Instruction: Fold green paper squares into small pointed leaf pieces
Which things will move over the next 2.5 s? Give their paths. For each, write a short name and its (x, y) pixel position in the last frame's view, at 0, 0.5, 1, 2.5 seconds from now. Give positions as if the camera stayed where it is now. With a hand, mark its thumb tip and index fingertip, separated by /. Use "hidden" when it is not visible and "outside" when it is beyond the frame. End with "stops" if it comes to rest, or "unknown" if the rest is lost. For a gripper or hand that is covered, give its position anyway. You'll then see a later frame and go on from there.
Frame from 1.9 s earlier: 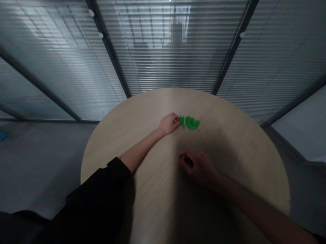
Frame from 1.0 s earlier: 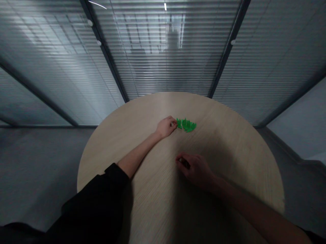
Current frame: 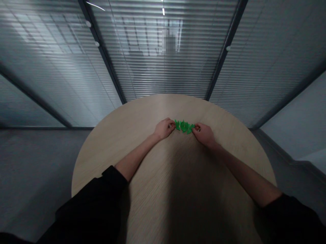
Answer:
left hand: (174, 126)/(176, 127) (175, 125)/(176, 126) (175, 126)/(176, 126) (166, 135)/(160, 141)
right hand: (193, 129)/(194, 130) (191, 127)/(192, 122) (191, 125)/(190, 125) (207, 138)/(216, 146)

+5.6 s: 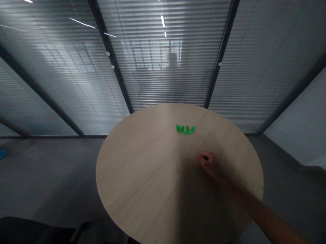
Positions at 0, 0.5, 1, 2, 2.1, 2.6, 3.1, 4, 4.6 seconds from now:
green paper square: hidden hidden (110, 172) (181, 162) (181, 163) (178, 158) (181, 164) stops
right hand: (197, 154)/(206, 161) (197, 154)/(206, 161) (197, 155)/(206, 161) (197, 154)/(205, 161) (197, 154)/(205, 161) (197, 152)/(205, 161) (198, 152)/(198, 153) (197, 153)/(202, 161) (197, 153)/(201, 161)

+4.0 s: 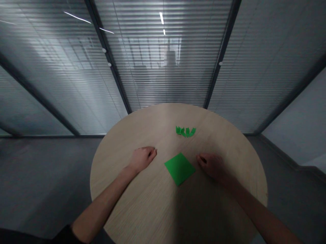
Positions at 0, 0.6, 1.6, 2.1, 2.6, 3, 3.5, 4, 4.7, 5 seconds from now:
green paper square: (180, 168) (180, 168) (180, 168) (180, 168) (180, 167) (178, 165) (178, 162) (179, 158) (179, 155) (181, 156)
left hand: (156, 150)/(151, 158) (157, 150)/(152, 158) (158, 150)/(153, 158) (182, 174)/(174, 158) (179, 171)/(177, 156) (177, 165)/(175, 160) (178, 163)/(180, 150) (177, 158)/(177, 146) (177, 152)/(176, 155) (178, 154)/(178, 155)
right hand: (197, 156)/(202, 165) (198, 157)/(202, 165) (198, 156)/(202, 165) (198, 157)/(201, 165) (198, 157)/(201, 165) (197, 156)/(201, 165) (189, 155)/(189, 154) (184, 154)/(185, 158) (184, 151)/(184, 152) (185, 150)/(187, 152)

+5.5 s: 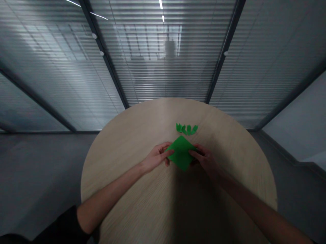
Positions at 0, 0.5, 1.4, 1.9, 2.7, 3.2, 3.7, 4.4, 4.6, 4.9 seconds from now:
green paper square: (182, 152) (181, 152) (178, 166) (184, 152) (181, 158) (180, 157) (181, 160) (181, 160) (181, 159) (183, 156)
left hand: (176, 150)/(176, 150) (173, 149)/(176, 147) (180, 155)/(180, 147) (181, 154)/(178, 154) (179, 152)/(174, 158) (180, 153)/(177, 157) (180, 155)/(180, 159) stops
right hand: (188, 150)/(187, 150) (192, 150)/(188, 148) (178, 165)/(177, 164) (182, 156)/(183, 152) (183, 154)/(185, 157) (183, 155)/(186, 159) (182, 156)/(183, 159) (182, 156)/(183, 159) (183, 155)/(184, 158) (185, 152)/(187, 156)

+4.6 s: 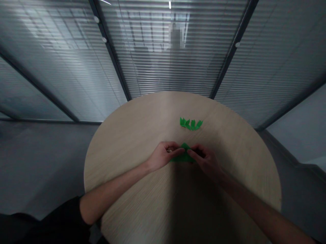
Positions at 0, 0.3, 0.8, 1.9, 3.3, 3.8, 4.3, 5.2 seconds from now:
green paper square: (184, 154) (186, 152) (187, 151) (188, 151) (185, 154) (181, 157) (179, 151) (179, 149)
left hand: (184, 150)/(182, 154) (185, 150)/(182, 155) (185, 150)/(181, 154) (185, 150)/(182, 154) (185, 149)/(183, 151) (184, 146)/(180, 152) (179, 141)/(176, 147) (178, 139)/(174, 146)

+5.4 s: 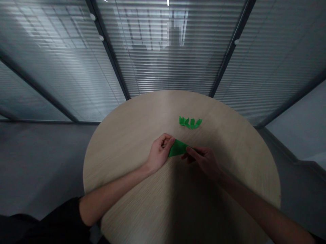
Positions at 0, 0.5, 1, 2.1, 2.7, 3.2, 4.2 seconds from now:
green paper square: (178, 148) (179, 149) (179, 149) (178, 148) (178, 147) (178, 148) (184, 155)
left hand: (177, 138)/(173, 144) (177, 138)/(174, 145) (176, 138)/(173, 145) (175, 138)/(172, 144) (176, 138)/(173, 144) (176, 138)/(172, 145) (185, 147)/(181, 153)

